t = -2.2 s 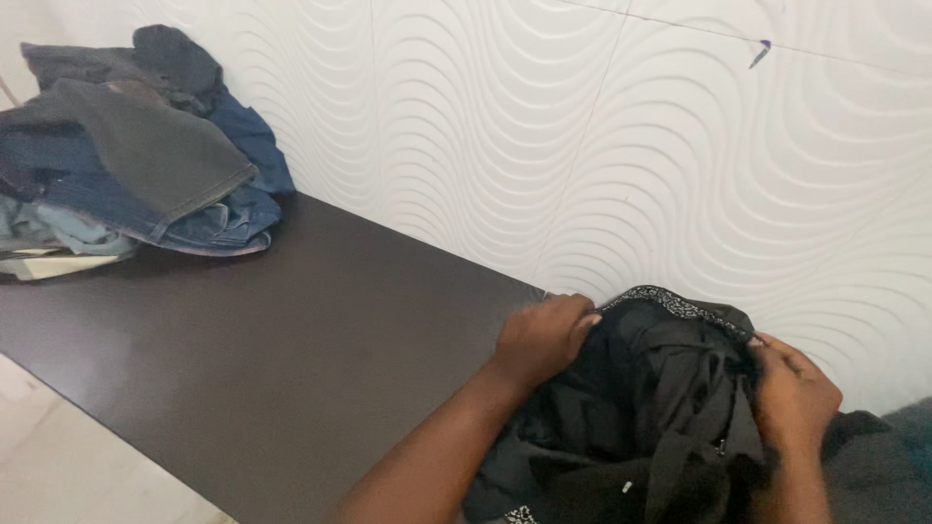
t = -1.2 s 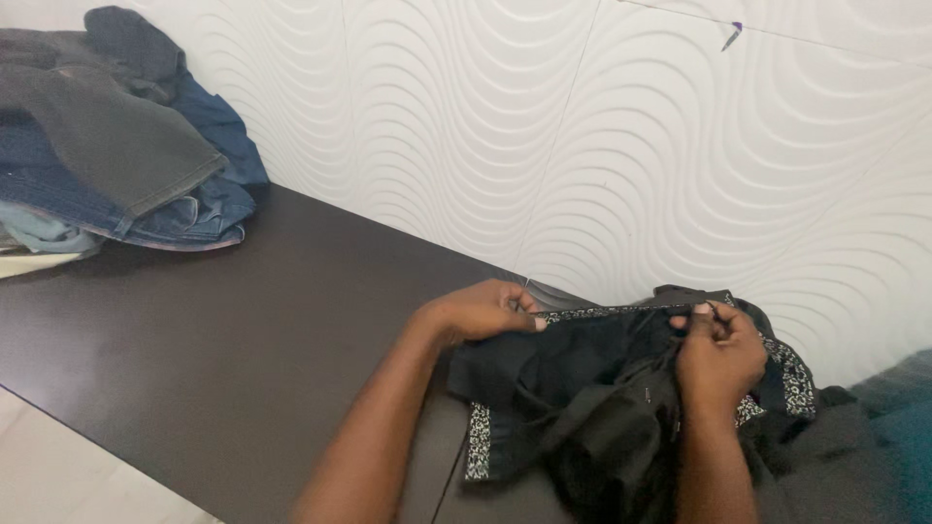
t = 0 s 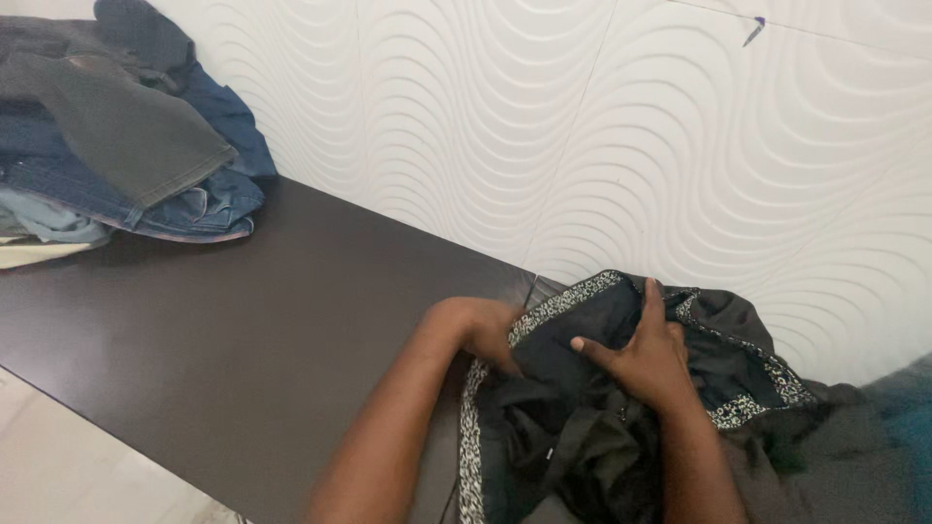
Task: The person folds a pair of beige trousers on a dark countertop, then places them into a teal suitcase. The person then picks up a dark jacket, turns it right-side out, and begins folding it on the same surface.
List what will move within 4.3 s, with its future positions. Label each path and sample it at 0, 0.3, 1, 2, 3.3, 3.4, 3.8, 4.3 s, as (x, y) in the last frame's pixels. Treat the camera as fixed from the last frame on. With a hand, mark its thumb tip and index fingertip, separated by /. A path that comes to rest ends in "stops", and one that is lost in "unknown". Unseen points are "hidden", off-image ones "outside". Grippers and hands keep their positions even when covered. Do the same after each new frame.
dark trousers with patterned waistband lining: (641, 429) (642, 424) (642, 428) (608, 417) (597, 433) (582, 426) (551, 426) (524, 420)
left hand: (506, 373)/(520, 324) (498, 312)/(493, 281) (509, 329)/(502, 294) (481, 303)/(466, 309) (395, 252)/(387, 255) (369, 244)/(361, 247) (310, 265)/(296, 249) (396, 279)/(383, 273)
right hand: (578, 347)/(658, 283) (599, 344)/(677, 272) (568, 336)/(631, 294) (612, 297)/(569, 283) (609, 336)/(616, 356) (602, 343)/(612, 335) (577, 376)/(596, 332) (604, 327)/(627, 278)

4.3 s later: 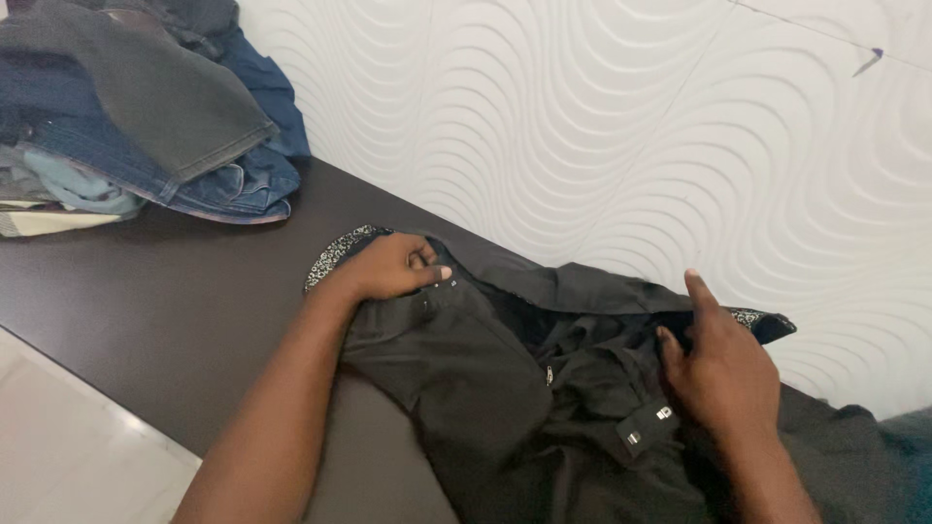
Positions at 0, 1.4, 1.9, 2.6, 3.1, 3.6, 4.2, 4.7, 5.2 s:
dark trousers with patterned waistband lining: (575, 429) (503, 390) (516, 395) (507, 396) (530, 409) (521, 398) (511, 398) (505, 385) (490, 373)
left hand: (449, 275)/(431, 267) (350, 215)/(327, 224) (385, 237)/(357, 224) (391, 234)/(394, 243) (410, 258)/(394, 236) (342, 237)/(311, 201) (424, 217)/(415, 216) (423, 228)/(417, 209) (438, 228)/(424, 195)
right hand: (663, 341)/(690, 291) (464, 307)/(476, 286) (497, 244)/(502, 264) (423, 275)/(432, 265) (477, 287)/(464, 293) (582, 348)/(591, 327) (590, 371)/(592, 337) (693, 392)/(700, 375) (652, 357)/(692, 324)

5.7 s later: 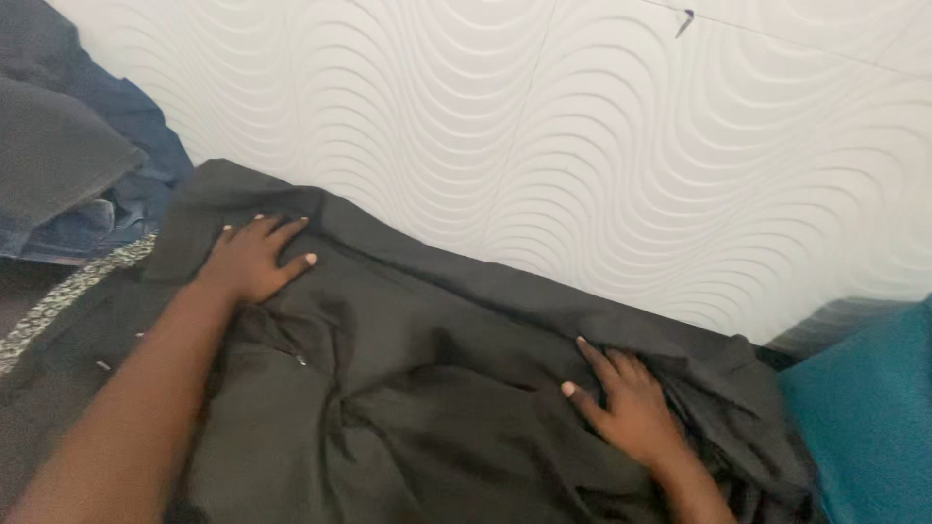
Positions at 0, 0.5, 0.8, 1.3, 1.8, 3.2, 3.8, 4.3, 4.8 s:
dark trousers with patterned waistband lining: (400, 386) (402, 387) (416, 387) (418, 387) (414, 385) (407, 388) (409, 382) (417, 373) (407, 353)
left hand: (312, 262)/(300, 220) (414, 259)/(399, 228) (452, 257)/(439, 252) (450, 261)/(421, 234) (426, 253)/(398, 236) (416, 236)/(394, 215) (445, 284)/(429, 238) (442, 282)/(430, 241) (418, 239)/(401, 223)
right hand: (571, 386)/(586, 336) (628, 359)/(653, 319) (693, 360)/(719, 355) (688, 348)/(738, 339) (651, 331)/(712, 308) (715, 355)/(740, 324) (804, 354)/(813, 338) (683, 369)/(713, 343) (689, 360)/(715, 350)

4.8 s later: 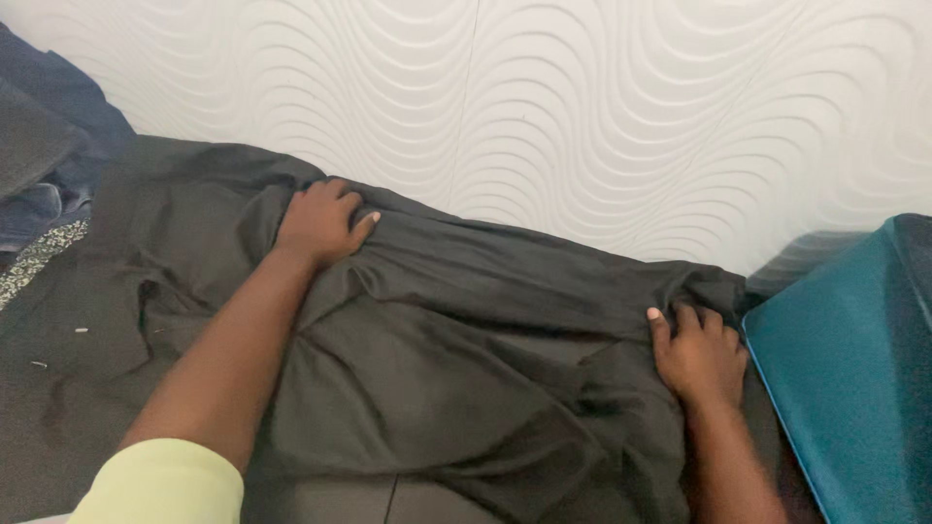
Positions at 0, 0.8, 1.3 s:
dark trousers with patterned waistband lining: (371, 335) (371, 315) (370, 308)
left hand: (373, 222)/(356, 208) (369, 234)/(345, 223) (368, 224)/(344, 213)
right hand: (653, 317)/(679, 305) (693, 303)/(704, 328) (662, 369)/(684, 351)

